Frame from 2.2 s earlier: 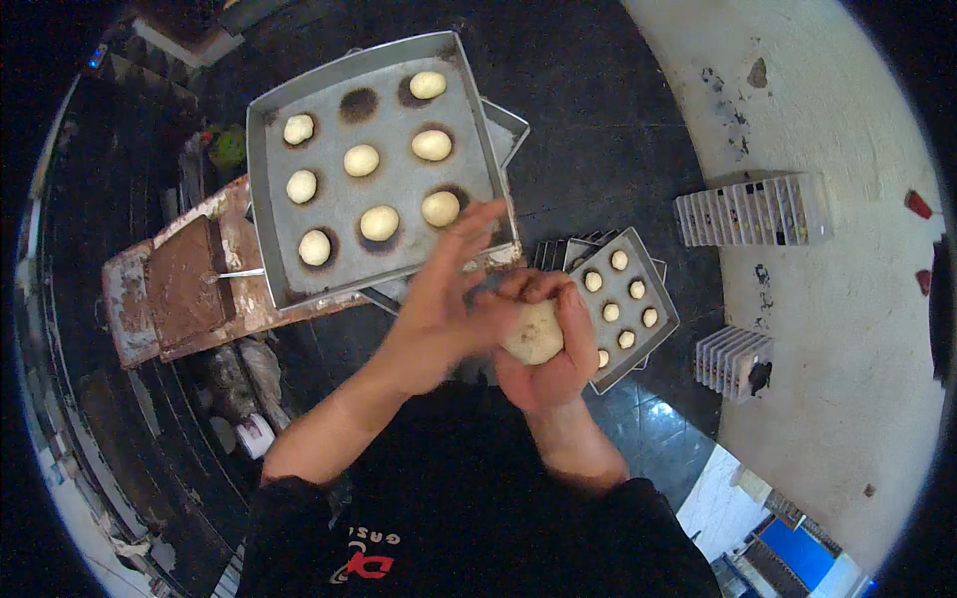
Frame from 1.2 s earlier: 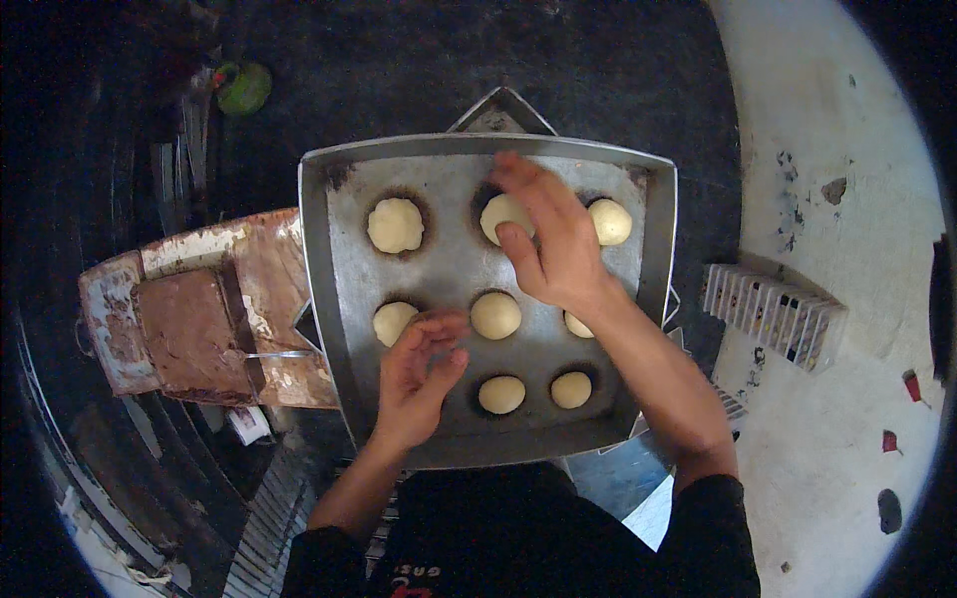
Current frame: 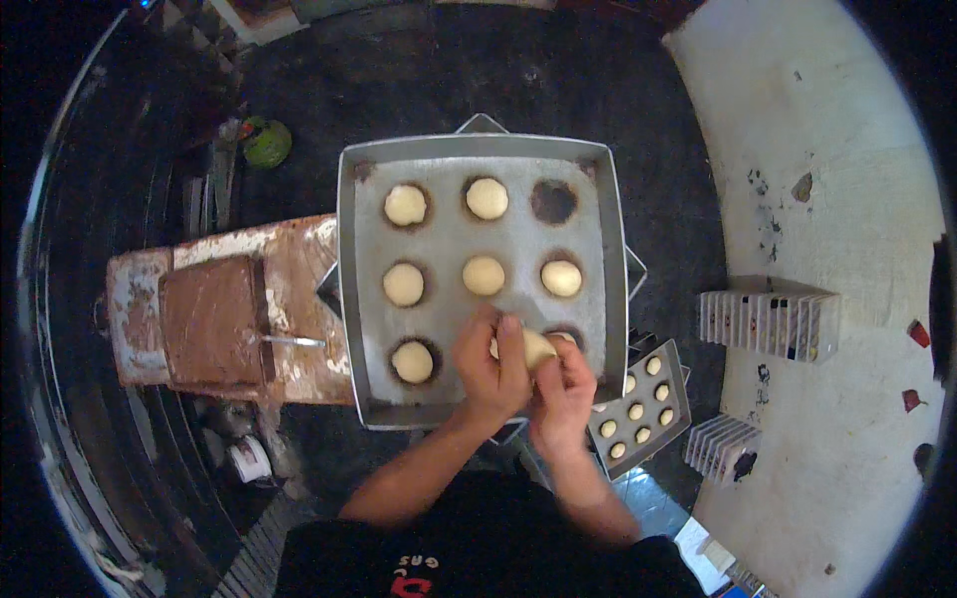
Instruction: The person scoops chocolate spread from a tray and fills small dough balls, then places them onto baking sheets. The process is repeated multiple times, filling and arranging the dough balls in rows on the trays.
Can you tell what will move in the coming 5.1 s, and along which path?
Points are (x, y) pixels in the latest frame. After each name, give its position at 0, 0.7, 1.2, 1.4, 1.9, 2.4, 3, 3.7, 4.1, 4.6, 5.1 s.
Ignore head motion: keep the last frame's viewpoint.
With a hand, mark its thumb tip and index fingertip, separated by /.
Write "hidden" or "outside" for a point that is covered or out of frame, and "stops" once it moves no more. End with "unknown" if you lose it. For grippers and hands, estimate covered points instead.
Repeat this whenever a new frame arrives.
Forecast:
pale dough ball: (525, 348) (291, 455) (207, 444) (210, 441) (223, 439) (197, 432) (245, 450) (361, 551) (325, 591) outside outside
metal spoon: (287, 339) (287, 339) (267, 364) (257, 367) (230, 390) (281, 354) (284, 343) stops
left hand: (510, 326)/(508, 334) (304, 458)/(274, 434) (214, 433)/(193, 423) (218, 436)/(199, 419) (227, 435)/(211, 418) (197, 430)/(180, 410) (261, 453)/(227, 419) (388, 563)/(377, 538) outside outside outside
right hand: (532, 354)/(537, 334) (344, 410)/(344, 384) (283, 368)/(270, 358) (272, 368)/(262, 359) (239, 391)/(236, 387) (281, 359)/(279, 357) (256, 485)/(232, 471) (363, 581)/(350, 585) outside outside outside

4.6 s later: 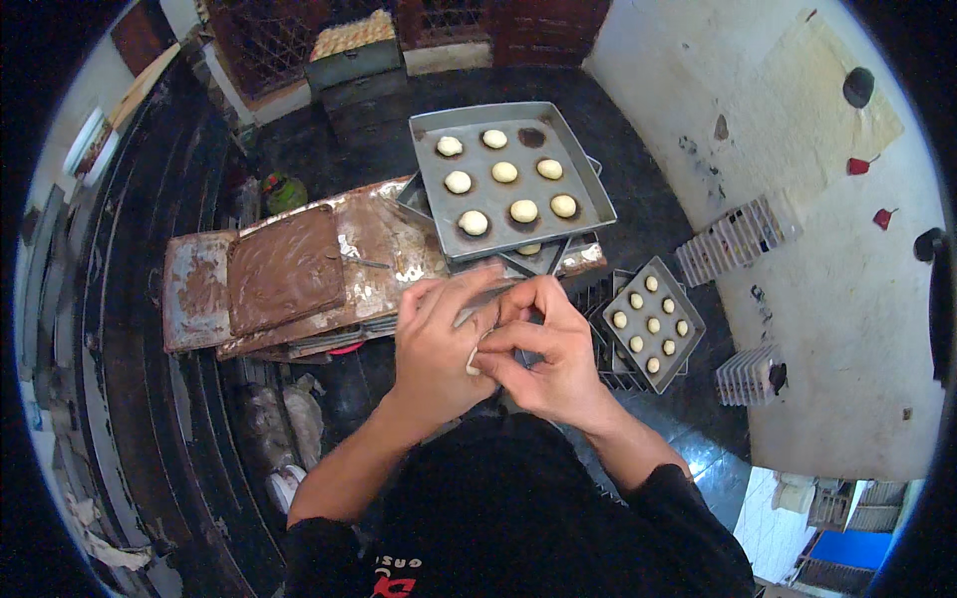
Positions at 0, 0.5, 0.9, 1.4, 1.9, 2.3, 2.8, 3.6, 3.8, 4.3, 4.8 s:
pale dough ball: (474, 360) (652, 295) (735, 267) (727, 267) (720, 256) (723, 251) (715, 245) (625, 205) (572, 198) (551, 162) (534, 134)
left hand: (503, 340)/(505, 298) (676, 292)/(681, 262) (717, 287)/(721, 244) (727, 279)/(726, 203) (720, 266)/(698, 205) (710, 271)/(715, 240) (703, 265)/(710, 248) (581, 174)/(567, 170) (518, 177)/(510, 171) (489, 150)/(490, 145) (512, 118)/(515, 128)
right hand: (481, 364)/(489, 341) (668, 282)/(630, 254) (749, 265)/(737, 243) (733, 258)/(717, 248) (728, 249)/(711, 240) (732, 240)/(718, 225) (724, 230)/(708, 224) (633, 193)/(617, 192) (576, 183)/(566, 186) (512, 136)/(537, 129) (534, 132)/(544, 126)

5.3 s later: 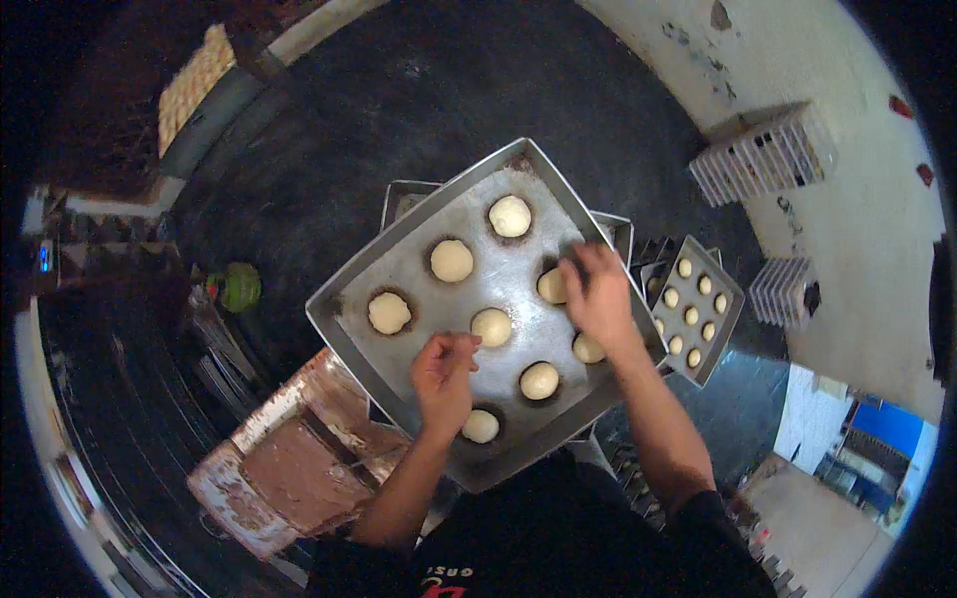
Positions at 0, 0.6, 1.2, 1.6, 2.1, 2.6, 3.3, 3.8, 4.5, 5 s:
pale dough ball: (555, 286) (525, 491) (373, 560) (365, 554) (339, 557) (343, 564) (490, 570) outside outside (673, 588)
metal spoon: (370, 459) (370, 459) (362, 443) (343, 500) (329, 559) (354, 459) (377, 465) stops
left hand: (475, 344)/(470, 329) (522, 495)/(508, 487) (385, 547)/(362, 546) (375, 549)/(354, 542) (350, 552)/(331, 543) (357, 559)/(331, 550) (503, 554)/(469, 547) outside outside (691, 591)/(705, 572)
right hand: (558, 267)/(566, 250) (520, 460)/(518, 471) (386, 435)/(377, 427) (361, 486)/(351, 488) (337, 546)/(331, 546) (377, 463)/(372, 459) (493, 565)/(486, 562) outside outside (701, 580)/(666, 566)

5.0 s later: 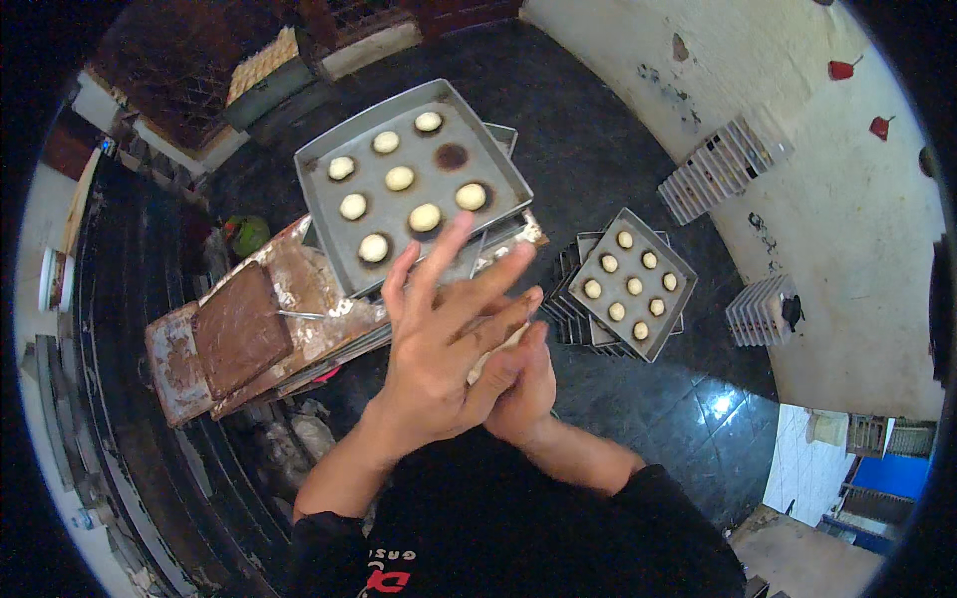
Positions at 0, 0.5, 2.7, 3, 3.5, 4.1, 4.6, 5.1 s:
pale dough ball: (496, 356) (620, 273) (448, 155) stops
pale dough ball: (471, 196) (471, 196) (467, 203) (455, 251) (325, 369) (260, 425) (257, 430) (230, 408)
metal spoon: (298, 314) (298, 314) (298, 314) (298, 314) (298, 314) (261, 352) (261, 362) (209, 391)
left hand: (519, 349)/(525, 288) (616, 298)/(622, 246) (426, 207)/(422, 201) (441, 233)/(437, 242) (336, 352)/(313, 345) (264, 419)/(248, 411) (263, 422)/(247, 416) (231, 397)/(224, 392)
right hand: (537, 335)/(475, 296) (642, 257)/(613, 247) (463, 208)/(474, 196) (454, 235)/(451, 244) (331, 334)/(330, 316) (277, 344)/(268, 345) (273, 351)/(268, 354) (218, 383)/(214, 382)

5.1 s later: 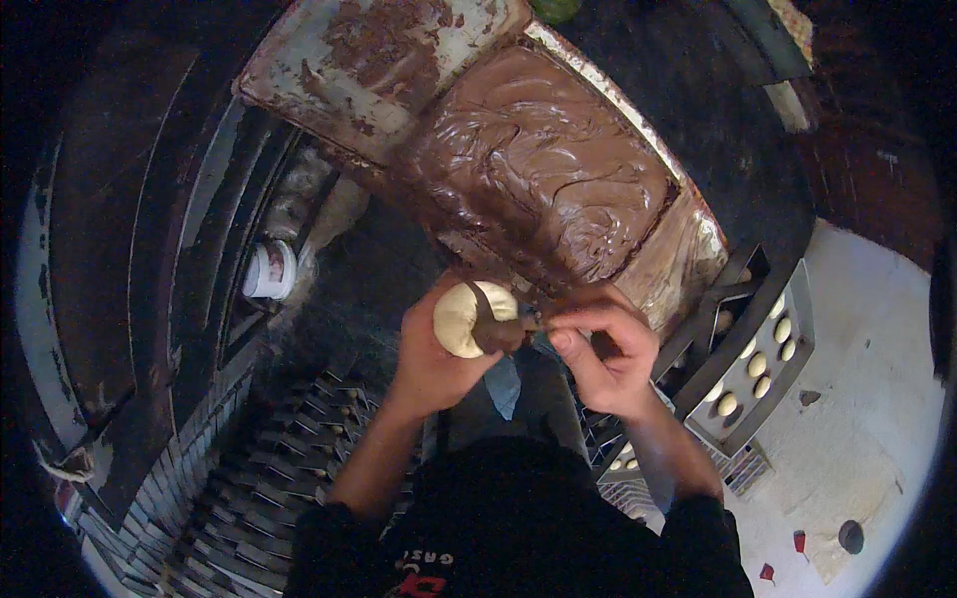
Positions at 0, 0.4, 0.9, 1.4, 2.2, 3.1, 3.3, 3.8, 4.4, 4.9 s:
pale dough ball: (473, 317) (470, 330) (508, 387) (688, 511) (630, 588) (647, 591) (675, 583) (693, 594) (702, 585) (700, 564)
metal spoon: (528, 324) (597, 345) (625, 291) stops
left hand: (518, 341)/(499, 292) (507, 343)/(497, 303) (545, 405)/(534, 367) (686, 495)/(724, 482) (629, 571)/(686, 579) (645, 571)/(684, 570) (669, 569)/(702, 572) outside/(698, 590) (688, 582)/(695, 584) (700, 568)/(723, 537)
right hand: (553, 333)/(554, 324) (602, 343)/(612, 341) (601, 317)/(610, 314) (684, 512)/(704, 513) (647, 584)/(653, 579) (649, 596)/(662, 595) (668, 582)/(676, 583) (687, 591)/(703, 567) (708, 586)/(713, 581) (707, 564)/(708, 561)

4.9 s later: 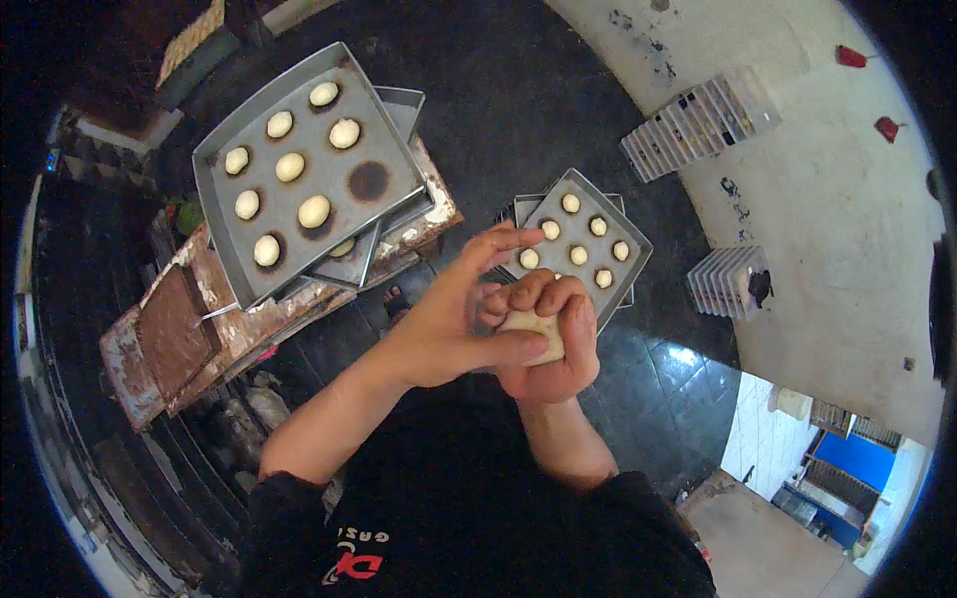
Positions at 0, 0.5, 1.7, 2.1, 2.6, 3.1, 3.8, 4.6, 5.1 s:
pale dough ball: (531, 336) (406, 209) hidden hidden (364, 186) stops
pale dough ball: (314, 211) (314, 211) (314, 211) (314, 211) (302, 351) (240, 396) (190, 439) (166, 420) (167, 422)
metal spoon: (215, 314) (215, 314) (215, 314) (215, 314) (215, 314) (215, 314) (194, 363) (164, 389) (211, 308)
left hand: (533, 346)/(526, 235) (320, 241)/(301, 223) (337, 205)/(358, 200) (307, 281)/(305, 263) (280, 326)/(291, 344) (247, 398)/(231, 380) (192, 427)/(181, 425) (164, 415)/(152, 407) (170, 415)/(158, 406)
right hand: (584, 306)/(542, 310) (390, 193)/(393, 192) (344, 209)/(337, 180) (335, 227)/(340, 199) (306, 318)/(311, 334) (245, 338)/(245, 314) (201, 354)/(193, 357) (168, 381)/(160, 383) (218, 317)/(216, 307)

